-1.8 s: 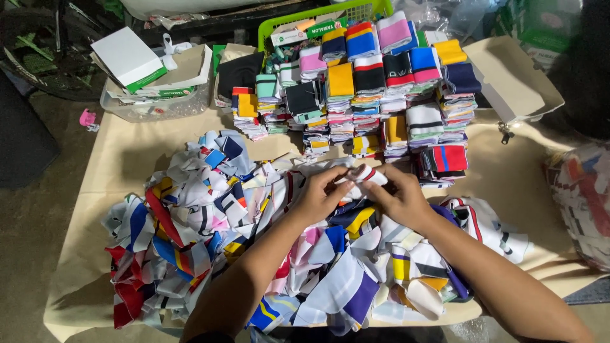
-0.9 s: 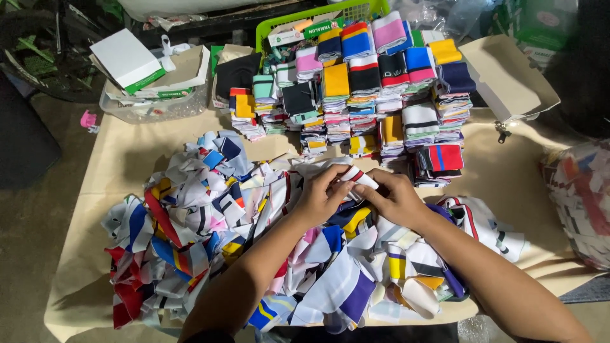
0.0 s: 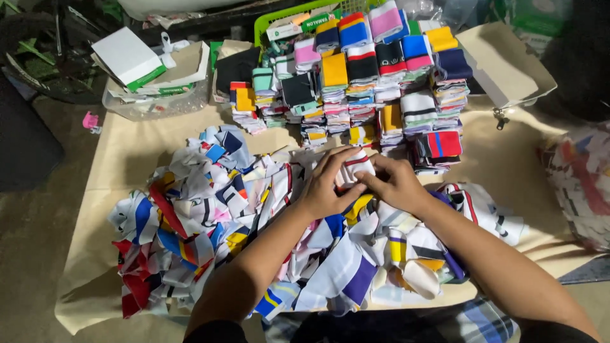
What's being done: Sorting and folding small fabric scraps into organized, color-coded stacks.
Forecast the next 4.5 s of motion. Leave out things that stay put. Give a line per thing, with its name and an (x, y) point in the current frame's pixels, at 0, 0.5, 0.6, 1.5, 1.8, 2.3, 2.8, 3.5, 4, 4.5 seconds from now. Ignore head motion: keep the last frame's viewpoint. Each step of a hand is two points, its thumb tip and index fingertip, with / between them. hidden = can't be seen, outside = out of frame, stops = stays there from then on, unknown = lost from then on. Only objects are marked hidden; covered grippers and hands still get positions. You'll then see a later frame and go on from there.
left hand: (363, 183)/(359, 150) (361, 182)/(366, 151) (360, 184)/(367, 152) (358, 185)/(366, 154) (360, 186)/(367, 156) stops

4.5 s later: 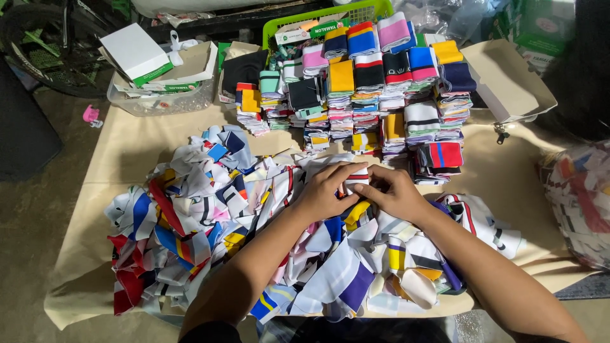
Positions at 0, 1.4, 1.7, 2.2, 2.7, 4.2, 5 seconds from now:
white fabric scrap with red and black stripe: (356, 179) (359, 173) (367, 169) (357, 169) (355, 171) (360, 173) (368, 160)
left hand: (360, 194)/(368, 165) (357, 179)/(363, 165) (358, 180)/(353, 173) (353, 172)/(353, 167) (351, 175)/(349, 165) (358, 168)/(350, 172) (362, 155)/(359, 161)
right hand: (355, 184)/(357, 182) (363, 181)/(361, 177) (375, 166)/(370, 159) (355, 179)/(354, 168) (363, 175)/(356, 166) (360, 179)/(355, 183) (376, 158)/(373, 169)

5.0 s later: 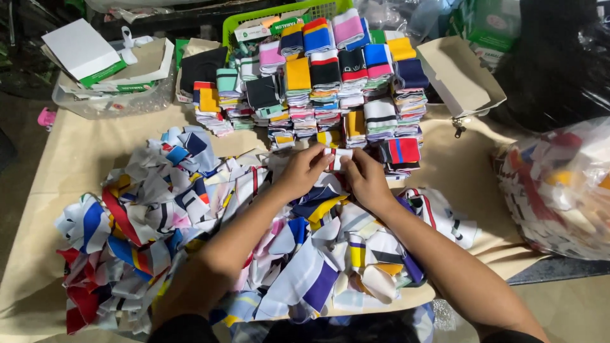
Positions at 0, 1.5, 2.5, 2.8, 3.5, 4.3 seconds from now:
white fabric scrap with red and black stripe: (337, 159) (332, 158) (332, 138) stops
left hand: (331, 155)/(329, 161) (323, 158)/(325, 154) (326, 137)/(319, 137) (320, 137)/(316, 140) (328, 155)/(337, 139) (293, 174)/(297, 177)
right hand: (345, 157)/(343, 168) (341, 161)/(336, 162) (337, 172)/(331, 147) (337, 175)/(331, 143) (343, 171)/(338, 142) (327, 186)/(328, 186)

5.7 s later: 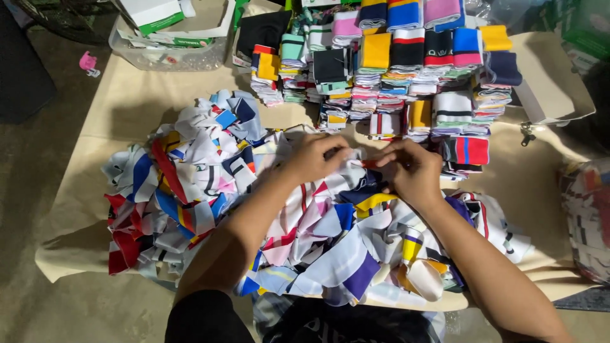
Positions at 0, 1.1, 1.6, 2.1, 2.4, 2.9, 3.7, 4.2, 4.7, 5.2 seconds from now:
navy and pale blue fabric strip: (245, 113) (246, 114) (272, 123) (367, 164) (357, 159) (358, 165) (408, 151) (370, 150) (380, 165) (370, 163)
left hand: (350, 154)/(348, 155) (251, 130)/(249, 125) (285, 125)/(281, 120) (370, 155)/(374, 149) (373, 183)/(368, 183) (374, 163)/(369, 167) (379, 174)/(377, 155) (337, 131)/(341, 135) (348, 153)/(362, 157) (339, 156)/(351, 157)
right hand: (390, 163)/(381, 152) (394, 186)/(372, 177) (387, 178)/(369, 165) (392, 159)/(379, 158) (359, 179)/(351, 155) (366, 176)/(362, 149) (427, 138)/(421, 124) (420, 140)/(431, 139) (419, 151)/(413, 144) (404, 179)/(385, 184)

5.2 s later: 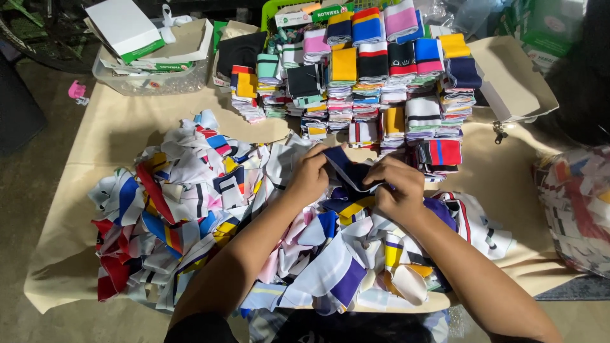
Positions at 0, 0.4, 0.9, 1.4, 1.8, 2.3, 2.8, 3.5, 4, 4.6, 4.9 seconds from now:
navy and pale blue fabric strip: (349, 171) (341, 163) (342, 163) (339, 156) (338, 154) (338, 153) (339, 154) (338, 155) (325, 153) (330, 145) (325, 157)
left hand: (321, 166)/(333, 165) (322, 162)/(337, 147) (334, 169)/(347, 156) (341, 158)/(344, 147) (341, 158)/(339, 146) (340, 159)/(337, 141) (341, 161)/(338, 145) (338, 144)/(331, 135) (292, 133)/(306, 147) (307, 148)/(307, 140) (302, 142)/(302, 133)
right hand: (382, 183)/(363, 189) (383, 178)/(363, 185) (371, 184)/(356, 194) (352, 178)/(348, 149) (354, 179)/(359, 167) (357, 179)/(362, 168) (354, 179)/(359, 168) (354, 168)/(349, 175) (356, 168)/(356, 166) (373, 152)/(369, 148) (360, 172)/(364, 176)

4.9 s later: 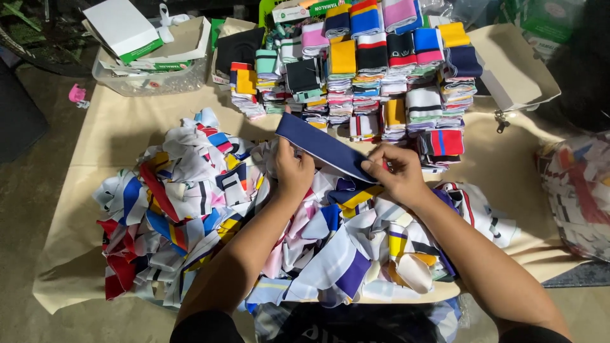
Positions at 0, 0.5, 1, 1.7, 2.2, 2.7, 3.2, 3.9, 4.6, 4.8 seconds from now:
navy and pale blue fabric strip: (326, 150) (345, 153) (354, 159) (313, 163) (190, 144) stops
blue fabric strip with yellow stripe: (268, 292) (268, 292) (268, 292) (268, 292) (268, 292) (280, 318) outside (371, 185) (359, 179) (360, 174)
purple and white fabric strip: hidden hidden hidden hidden hidden hidden hidden (334, 249) (301, 238) (309, 245)
left hand: (303, 136)/(302, 126) (324, 143)/(326, 143) (357, 173)/(354, 136) (298, 166)/(306, 143) (181, 123)/(153, 106) (212, 317)/(197, 312) outside (348, 199)/(357, 188) (283, 189)/(286, 176) (316, 208)/(318, 184)
right hand: (361, 164)/(366, 168) (380, 144)/(377, 149) (356, 164)/(352, 160) (373, 150)/(375, 143) (361, 164)/(355, 162) (365, 162)/(361, 161) (366, 163)/(360, 162) (362, 166)/(363, 142) (393, 154)/(391, 167) (392, 153)/(395, 165)

